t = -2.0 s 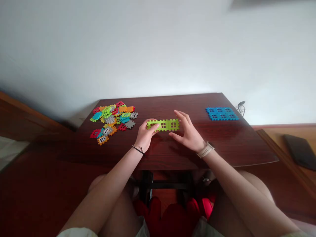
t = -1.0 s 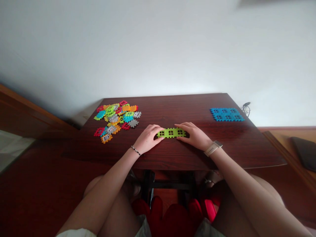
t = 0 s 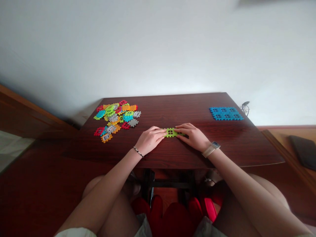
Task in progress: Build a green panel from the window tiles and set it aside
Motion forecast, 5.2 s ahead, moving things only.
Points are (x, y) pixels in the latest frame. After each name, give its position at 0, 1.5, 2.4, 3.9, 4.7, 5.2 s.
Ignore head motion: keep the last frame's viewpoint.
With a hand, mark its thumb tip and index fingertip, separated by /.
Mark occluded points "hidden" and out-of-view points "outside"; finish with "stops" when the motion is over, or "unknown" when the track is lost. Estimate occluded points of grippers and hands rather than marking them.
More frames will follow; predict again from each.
green window tile: hidden hidden hidden (144, 113) (152, 117) (152, 120)
left hand: (165, 137)/(170, 135) (164, 136)/(170, 135) (139, 119)/(136, 116) (143, 118)/(142, 110) (150, 119)/(147, 124) (154, 123)/(151, 119)

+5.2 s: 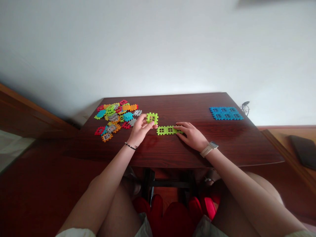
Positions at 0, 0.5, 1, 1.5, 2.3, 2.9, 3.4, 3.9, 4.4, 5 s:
green window tile: (152, 119) (158, 125) (163, 127) (169, 129) (171, 129) (172, 130) (172, 132) (173, 138) stops
left hand: (155, 122)/(152, 118) (159, 125)/(153, 123) (163, 128)/(154, 129) (168, 129)/(159, 131) (167, 130)/(164, 130) (166, 131)/(167, 131) (166, 133)/(166, 134) (167, 138)/(167, 140) stops
right hand: (177, 133)/(173, 128) (179, 131)/(176, 120) (176, 134)/(175, 123) (176, 131)/(175, 131) (179, 129)/(178, 128) (179, 131)/(178, 131) (179, 134)/(179, 134) (179, 138)/(179, 140) stops

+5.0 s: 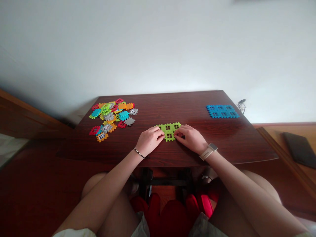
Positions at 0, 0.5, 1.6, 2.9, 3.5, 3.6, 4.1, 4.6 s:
left hand: (163, 136)/(163, 137) (163, 136)/(165, 134) (163, 136)/(167, 134) (164, 136)/(167, 135) (164, 135)/(167, 135) (163, 135)/(167, 135) (161, 135)/(165, 127) (156, 132)/(159, 122)
right hand: (175, 135)/(176, 137) (175, 135)/(173, 133) (175, 136)/(170, 135) (175, 136)/(169, 135) (176, 136)/(166, 132) (176, 136)/(166, 132) (180, 132)/(173, 128) (182, 132)/(177, 121)

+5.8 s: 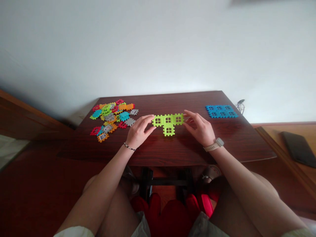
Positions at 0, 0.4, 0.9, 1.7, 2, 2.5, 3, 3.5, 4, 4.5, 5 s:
green three-window tile strip: (168, 120) (168, 120) (168, 121) (168, 125) (168, 127) stops
green window tile: (169, 130) (169, 131) (169, 131) (169, 134) (169, 136) stops
turquoise toothed tile: (124, 117) (124, 117) (124, 117) (124, 117) (124, 117) (124, 117) (124, 116) (128, 114) (132, 114) stops
gray tile with white window: (134, 113) (134, 113) (134, 113) (134, 113) (134, 113) (134, 113) (134, 113) (137, 110) (138, 109) stops
left hand: (154, 127)/(155, 117) (155, 127)/(156, 118) (155, 128)/(155, 118) (155, 131)/(157, 124) (157, 132)/(158, 127) (155, 132)/(156, 131) (128, 117)/(120, 114) (135, 121)/(131, 119) (132, 119)/(128, 116) (120, 120)/(117, 117) (122, 119)/(117, 118)
right hand: (186, 123)/(184, 111) (185, 124)/(184, 111) (186, 124)/(185, 111) (183, 128)/(181, 112) (183, 130)/(179, 117) (183, 130)/(179, 120) stops

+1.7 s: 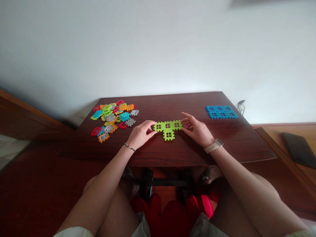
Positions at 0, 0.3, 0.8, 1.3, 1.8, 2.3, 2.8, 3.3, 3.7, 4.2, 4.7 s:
green window tile: hidden hidden hidden hidden hidden hidden (118, 119) (119, 119) (121, 114) (147, 121) (164, 131)
turquoise toothed tile: (124, 117) (124, 117) (124, 117) (124, 117) (128, 115) (132, 115) stops
left hand: (155, 131)/(157, 125) (157, 133)/(158, 127) (156, 133)/(156, 132) (128, 118)/(120, 115) (135, 122)/(131, 120) (132, 119)/(128, 117) (120, 120)/(118, 118) (122, 120)/(117, 118) (124, 117)/(118, 110) (147, 125)/(147, 116) (162, 136)/(165, 123)
right hand: (183, 129)/(182, 113) (183, 130)/(179, 118) (183, 131)/(179, 120) (183, 131)/(178, 121) (182, 131)/(178, 121) (182, 131)/(178, 122) (183, 131)/(178, 123) (182, 131)/(178, 123) (182, 131)/(178, 123) (182, 130)/(177, 124) (177, 132)/(172, 120)

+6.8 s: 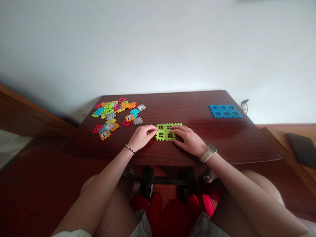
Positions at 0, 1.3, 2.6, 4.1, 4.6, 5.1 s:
left hand: (157, 131)/(159, 132) (164, 143)/(164, 126) (165, 141)/(166, 133) (164, 143)/(161, 136) (164, 143)/(161, 136) (164, 142)/(165, 133)

